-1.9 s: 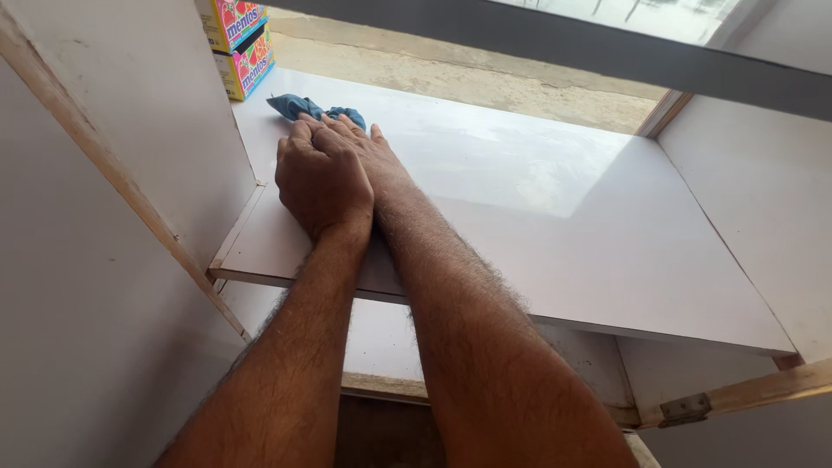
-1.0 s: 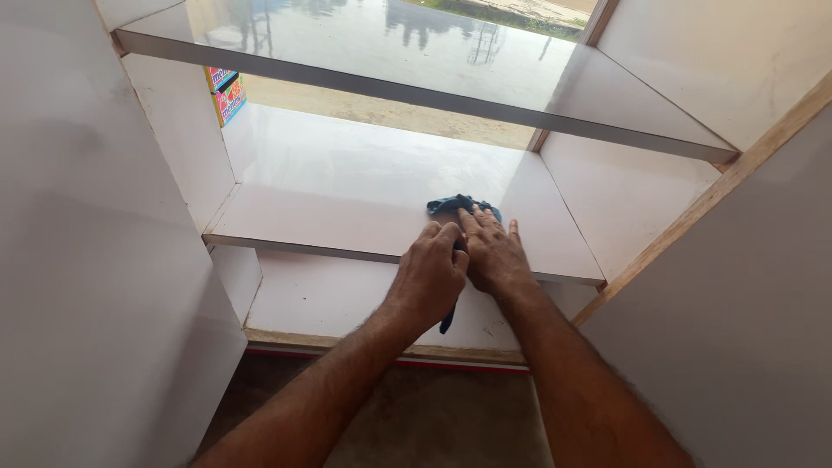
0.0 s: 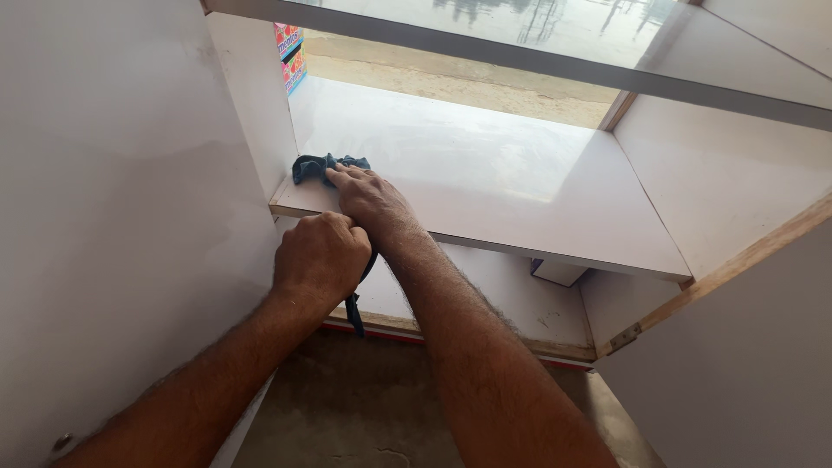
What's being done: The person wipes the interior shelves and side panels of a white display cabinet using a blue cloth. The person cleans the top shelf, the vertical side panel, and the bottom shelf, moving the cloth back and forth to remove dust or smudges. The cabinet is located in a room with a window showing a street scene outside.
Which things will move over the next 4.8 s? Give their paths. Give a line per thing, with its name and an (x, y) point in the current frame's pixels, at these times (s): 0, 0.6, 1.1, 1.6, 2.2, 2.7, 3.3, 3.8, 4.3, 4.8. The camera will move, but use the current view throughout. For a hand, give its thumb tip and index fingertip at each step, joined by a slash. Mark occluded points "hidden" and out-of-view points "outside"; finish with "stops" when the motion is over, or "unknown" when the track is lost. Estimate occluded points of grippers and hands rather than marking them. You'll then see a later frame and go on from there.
blue cloth: (325, 169) (519, 262) (473, 249) (483, 230) (534, 219) (685, 236) (618, 333) (650, 395) outside outside
left hand: (353, 230)/(352, 252) (510, 248)/(508, 250) (471, 220)/(473, 224) (468, 196)/(474, 194) (542, 217)/(546, 213) (635, 256)/(633, 260) (617, 291)/(621, 293) (662, 350)/(674, 347) outside outside
right hand: (340, 206)/(330, 168) (527, 215)/(559, 194) (480, 207)/(488, 180) (483, 172)/(492, 156) (514, 198)/(539, 166) (647, 290)/(686, 275) (655, 351)/(699, 323) (671, 414)/(674, 389) outside outside

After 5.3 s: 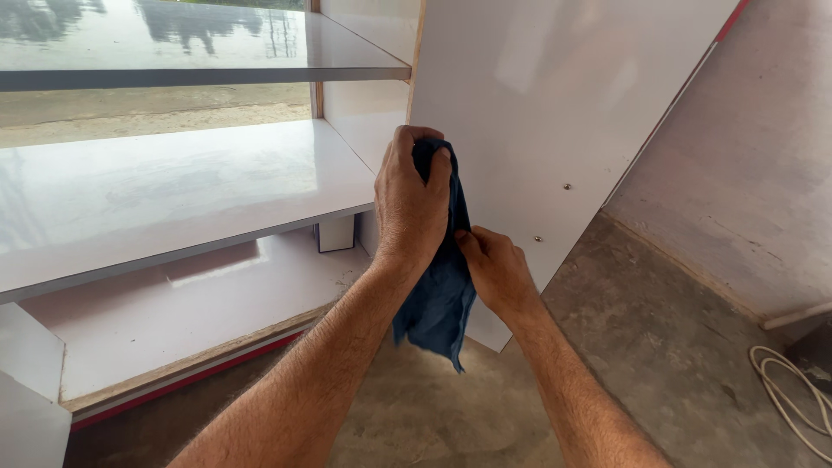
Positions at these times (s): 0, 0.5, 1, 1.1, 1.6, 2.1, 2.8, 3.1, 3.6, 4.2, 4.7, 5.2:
blue cloth: (439, 279) (485, 257) (463, 266) (465, 266) (485, 273) (491, 117) (476, 158) (495, 99) (496, 171) (559, 117) (634, 60) outside
white cabinet door: (539, 137) (539, 137) (539, 137) (539, 137) (539, 137) (595, 51) (578, 3) (571, 6) (573, 26) (561, 34) (572, 69) (565, 66)
left hand: (437, 155)/(435, 144) (447, 169)/(451, 176) (493, 207)/(479, 179) (485, 216)/(482, 188) (485, 186)/(486, 154) (486, 16)/outside outside outside outside outside outside outside
right hand: (463, 232)/(458, 262) (531, 206)/(517, 231) (507, 206)/(493, 222) (518, 200)/(499, 220) (524, 186)/(502, 198) (501, 53)/outside (432, 82)/(467, 7) outside (418, 76)/outside (524, 21)/outside (567, 79)/(650, 47) (568, 23)/outside

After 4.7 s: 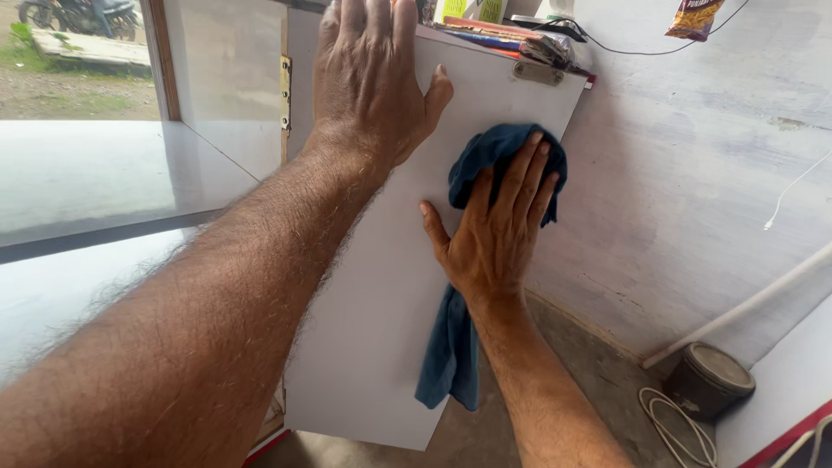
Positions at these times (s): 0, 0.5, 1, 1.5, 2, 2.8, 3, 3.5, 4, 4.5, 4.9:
blue cloth: (478, 182) (480, 135) (415, 171) (405, 319) (311, 280) (326, 249) (392, 227) (461, 171) (476, 187) (444, 265) (436, 299)
white cabinet door: (410, 227) (396, 226) (387, 216) (419, 210) (422, 213) (424, 232) (404, 242) (390, 237) (396, 225) (398, 220) (390, 231)
left hand: (442, 66)/outside (437, 67)/(425, 30) (435, 63)/(422, 22) (406, 102)/(393, 31) (299, 306)/(273, 277) (291, 302)/(249, 276) (320, 322)/(301, 273) (408, 231)/(429, 178) (472, 213)/(490, 167) (428, 303)/(428, 254) (413, 314)/(424, 268)
right hand: (422, 202)/(490, 168) (412, 153)/(502, 86) (368, 206)/(428, 132) (324, 237)/(346, 155) (314, 304)/(309, 258) (338, 268)/(340, 229) (387, 247)/(416, 215) (434, 193)/(481, 164) (412, 213)/(475, 177) (429, 275)/(460, 243) (423, 314)/(447, 291)

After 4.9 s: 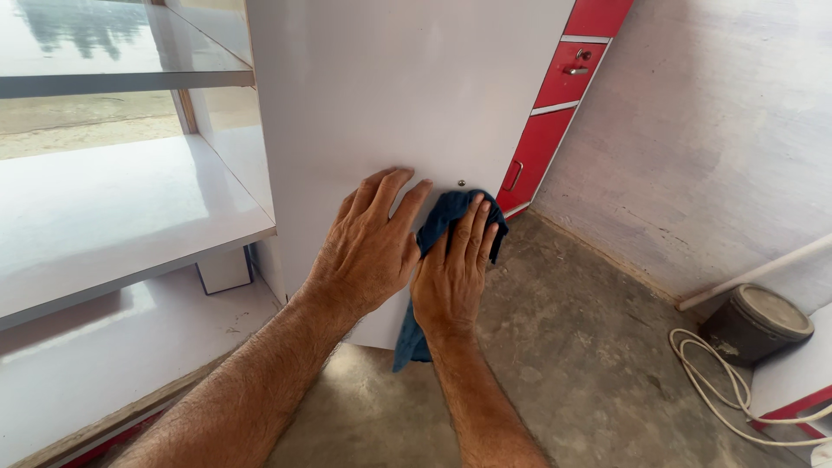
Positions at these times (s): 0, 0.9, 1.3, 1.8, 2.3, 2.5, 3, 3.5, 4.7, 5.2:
blue cloth: (442, 224) (443, 180) (363, 197) (332, 251) (334, 309) (334, 315) (345, 334) (402, 185) (412, 283) (451, 174)
white cabinet door: (390, 143) (386, 136) (384, 191) (391, 204) (396, 219) (399, 222) (416, 201) (382, 179) stops
left hand: (410, 235)/(423, 181) (424, 134)/(408, 128) (331, 179)/(318, 165) (284, 278)/(275, 269) (287, 329)/(279, 327) (293, 339)/(284, 335) (355, 369)/(339, 359) (397, 193)/(391, 154) (397, 283)/(399, 248) (435, 203)/(449, 170)
right hand: (427, 239)/(456, 215) (468, 125)/(466, 110) (346, 203)/(361, 159) (304, 289)/(290, 251) (306, 336)/(278, 312) (309, 340)/(280, 319) (358, 371)/(331, 344) (402, 162)/(413, 123) (417, 257)/(428, 232) (464, 168)/(468, 156)

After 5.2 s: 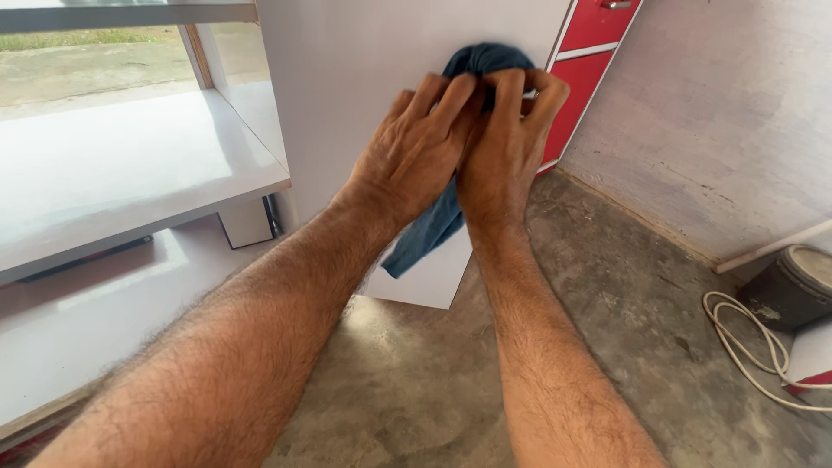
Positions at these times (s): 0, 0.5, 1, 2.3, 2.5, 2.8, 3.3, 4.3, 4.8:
blue cloth: (474, 97) (436, 224) (433, 282) (293, 210) (288, 282) (323, 291) (445, 282) (247, 157) (194, 133)
white cabinet door: (397, 110) (384, 171) (388, 201) (378, 175) (387, 185) (409, 189) (393, 135) outside outside
left hand: (456, 133)/(472, 95) (412, 263)/(428, 235) (403, 312)/(426, 292) (300, 268)/(296, 234) (298, 330)/(289, 292) (334, 341)/(332, 308) (445, 333)/(440, 296) (205, 79)/(209, 59) (182, 85)/(197, 72)
right hand: (489, 90)/(494, 73) (434, 235)/(452, 228) (422, 289)/(445, 287) (301, 234)/(298, 219) (305, 300)/(298, 288) (346, 307)/(338, 295) (458, 300)/(461, 285) (246, 48)/(237, 56) (214, 55)/(224, 101)

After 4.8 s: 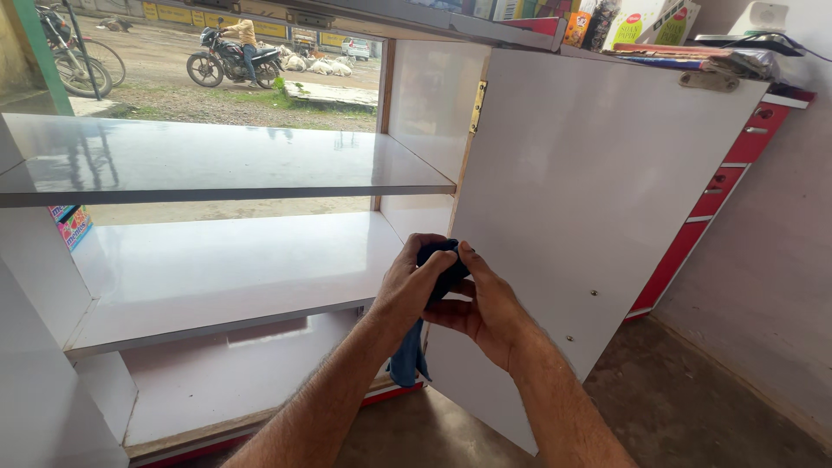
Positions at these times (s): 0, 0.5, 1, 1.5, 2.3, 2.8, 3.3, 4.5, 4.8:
blue cloth: (435, 279) (456, 266) (457, 272) (454, 259) (450, 251) (301, 268) (246, 315) (205, 373) (240, 382)
left hand: (445, 258)/(440, 244) (441, 258)/(425, 242) (445, 252)/(438, 243) (446, 252)/(440, 239) (441, 252)/(433, 238) (291, 273)/(287, 253) (204, 312)/(186, 291) (219, 399)/(207, 373) (224, 369)/(235, 357)
right hand: (468, 247)/(448, 260) (458, 259)/(456, 246) (470, 252)/(461, 245) (463, 251)/(472, 232) (460, 248)/(459, 229) (309, 254)/(307, 240) (235, 304)/(269, 280) (215, 357)/(208, 344) (254, 345)/(252, 347)

